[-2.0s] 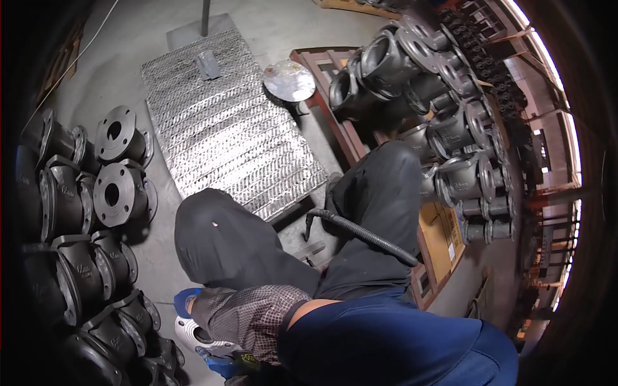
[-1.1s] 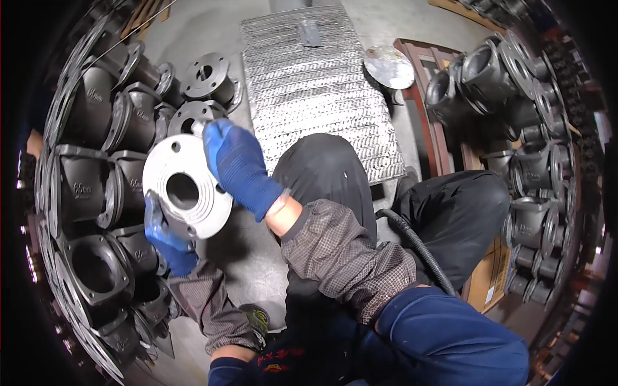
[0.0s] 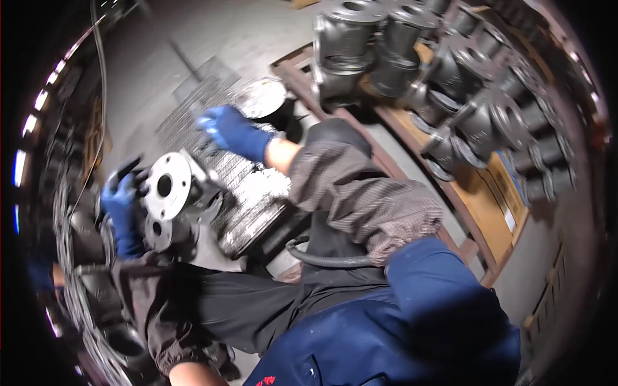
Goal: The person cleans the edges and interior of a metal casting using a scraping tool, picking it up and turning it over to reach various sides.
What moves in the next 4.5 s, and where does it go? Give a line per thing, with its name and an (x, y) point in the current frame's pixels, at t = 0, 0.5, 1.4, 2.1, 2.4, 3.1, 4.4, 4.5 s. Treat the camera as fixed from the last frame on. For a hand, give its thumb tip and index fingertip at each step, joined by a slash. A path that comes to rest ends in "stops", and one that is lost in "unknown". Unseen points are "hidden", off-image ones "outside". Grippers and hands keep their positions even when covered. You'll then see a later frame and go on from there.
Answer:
gray flanged metal valve casting: (185, 190) (170, 193) (190, 183) (213, 194) (214, 205) (210, 220) (196, 218) (195, 218)
thin flat metal scraper: (193, 121) (202, 135) hidden hidden (249, 153) (222, 167) (277, 169) (275, 171)
left hand: (131, 174)/(135, 160) (178, 166)/(198, 171) (155, 170)/(163, 180) (181, 188)/(180, 190) (185, 216)/(178, 206) (169, 224)/(177, 215) (192, 224)/(166, 219) (191, 225)/(164, 219)
right hand: (202, 117)/(196, 122) (194, 154)/(198, 157) (230, 139)/(233, 150) (255, 152)/(234, 153) (237, 161)/(237, 165) (208, 180)/(210, 181) (242, 147)/(240, 155) (241, 154)/(240, 163)

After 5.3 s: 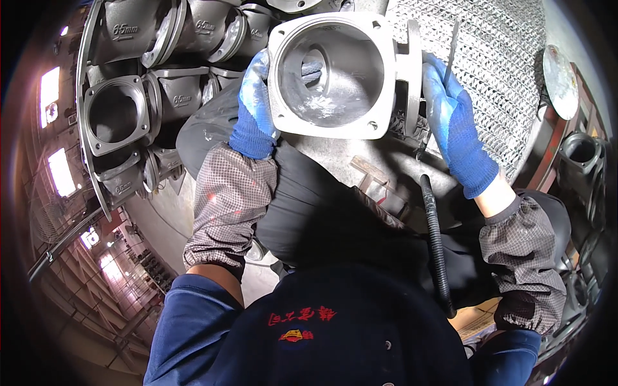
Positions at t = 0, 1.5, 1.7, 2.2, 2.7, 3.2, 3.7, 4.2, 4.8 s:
gray flanged metal valve casting: (340, 77) (415, 71) (417, 61) (395, 52) (399, 44) (444, 65) (461, 80) stops
thin flat metal scraper: (445, 87) (487, 86) (485, 80) (491, 80) (497, 79) hidden hidden hidden (452, 192)
pencil grinder with ribbed hose: (425, 181) (425, 181) (425, 181) (425, 181) (425, 181) (425, 181) (425, 181) (434, 210) (402, 154)
left hand: (260, 55)/(282, 43) (387, 52)/(367, 3) (382, 51)/outside (340, 36)/outside outside outside/(398, 9) (407, 139)/(397, 122) (414, 182)/(378, 182) (387, 124)/(414, 134)
right hand: (427, 68)/(419, 58) (487, 59)/(462, 56) (475, 68)/(466, 66) (467, 89)/(464, 74) (492, 57)/(464, 53) (524, 68)/(500, 67) (545, 131)/(535, 126) (426, 207)/(434, 200) (413, 210)/(407, 176)

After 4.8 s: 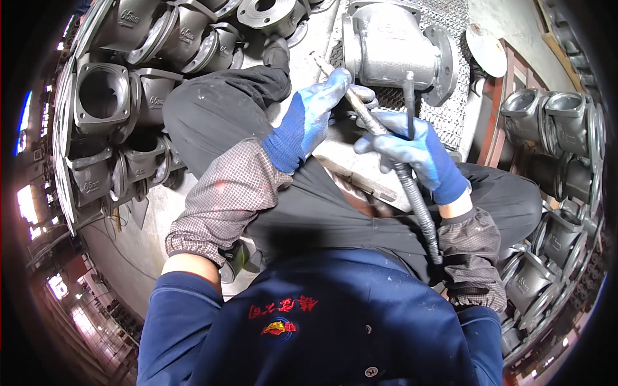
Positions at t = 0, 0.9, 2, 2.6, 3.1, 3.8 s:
thin flat metal scraper: (410, 121) (387, 97) (389, 106) (413, 101) (469, 105) (466, 85)
pencil grinder with ribbed hose: (361, 108) (369, 91) (368, 107) (404, 99) (473, 96) (474, 89)
left hand: (346, 76)/(367, 92) (370, 81)/(383, 110) (366, 97)/(372, 121) (359, 75)/(365, 96) (314, 28)/(327, 31) (315, 33)/(333, 37)
right hand: (382, 140)/(369, 124) (376, 102)/(353, 113) (375, 111)/(351, 118) (405, 103)/(375, 120) (457, 105)/(431, 121) (458, 103)/(445, 105)

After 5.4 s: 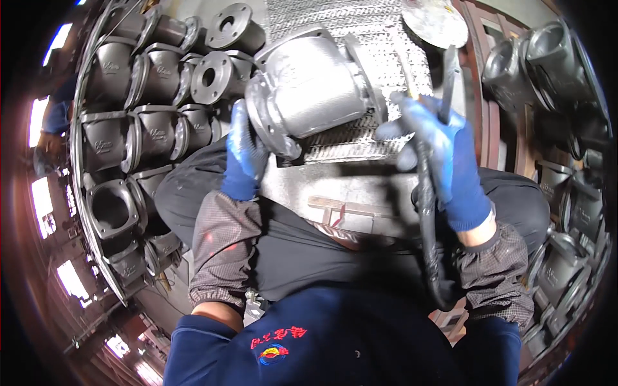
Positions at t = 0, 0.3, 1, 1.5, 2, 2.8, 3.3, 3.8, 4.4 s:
gray flanged metal valve casting: (313, 87) (314, 86) hidden hidden hidden hidden hidden (322, 100) (317, 131)
thin flat metal scraper: (446, 101) (412, 56) (385, 67) (346, 104) hidden hidden (432, 16) (418, 89) (409, 76)
pencil grinder with ribbed hose: (417, 116) (398, 75) (385, 85) (358, 98) (335, 124) (336, 119) (406, 40) (396, 130) (392, 90)
left hand: (255, 115)/(260, 92) (247, 93)/(268, 78) unknown
right hand: (410, 102)/(399, 112) (388, 61)/(385, 68) (413, 91)/(398, 79) (377, 74)/(385, 73) (344, 105)/(349, 102) (351, 102)/(358, 98) (395, 47)/(402, 46) (396, 96)/(384, 98) (386, 81)/(380, 86)

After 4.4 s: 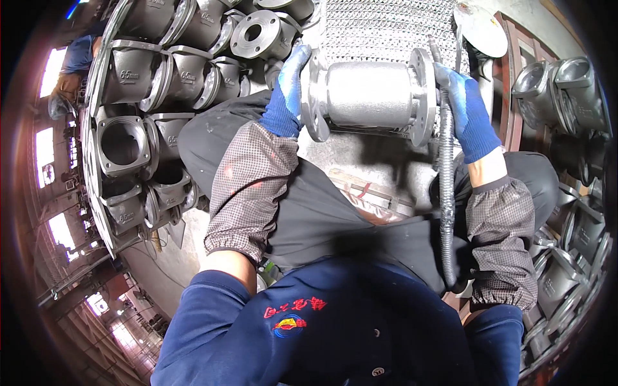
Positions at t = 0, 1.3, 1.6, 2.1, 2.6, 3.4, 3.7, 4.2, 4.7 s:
gray flanged metal valve casting: (369, 95) (383, 95) (380, 94) (381, 94) (380, 96) stops
thin flat metal scraper: (458, 68) (369, 137) (366, 120) (371, 131) (374, 135) (373, 142) (373, 137) (372, 136) (483, 107)
pencil grinder with ribbed hose: (440, 75) (349, 140) (349, 135) (350, 139) (351, 143) (350, 149) (349, 149) (350, 143) (444, 132)
left hand: (307, 45)/(326, 45) (314, 58)/(334, 53) (312, 56)/(330, 48) (309, 58)/(330, 52) (307, 56)/(333, 52) (303, 60)/(323, 55) (304, 59)/(326, 56) (303, 61)/(325, 55) (303, 75)/(328, 67)
right hand: (438, 66)/(429, 70) (352, 155)/(354, 126) (352, 151)/(349, 127) (355, 157)/(353, 131) (355, 158)/(352, 138) (357, 163)/(352, 141) (355, 160)/(349, 143) (352, 159)/(351, 138) (439, 128)/(430, 104)

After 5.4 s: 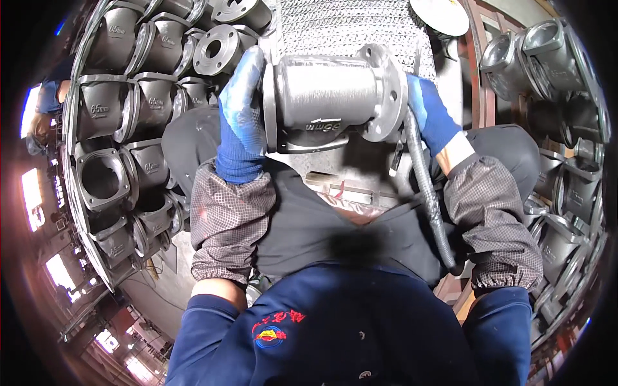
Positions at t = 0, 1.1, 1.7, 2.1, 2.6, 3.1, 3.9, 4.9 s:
gray flanged metal valve casting: (328, 98) (301, 69) (303, 67) (309, 67) (318, 65) (324, 63) (357, 56) (313, 94)
thin flat metal scraper: (411, 96) (397, 55) (406, 48) (351, 84) (329, 90) (356, 84) (472, 47) (393, 28)
pencil grinder with ribbed hose: (408, 106) (380, 54) (383, 51) (325, 103) (323, 112) (340, 108) (443, 33) (357, 32)
left hand: (265, 77)/(267, 54) (230, 37)/(241, 34) (231, 40)/(247, 40) (236, 35)/(255, 36) (241, 36)/(252, 30) (269, 38)/(267, 22) (361, 20)/outside (246, 59)/(274, 55)
right hand: (399, 73)/(387, 75) (378, 46)/(369, 50) (381, 48)/(379, 49) (340, 111)/(329, 97) (335, 114)/(332, 115) (363, 109)/(348, 98) (451, 40)/(431, 34) (363, 39)/(352, 33)

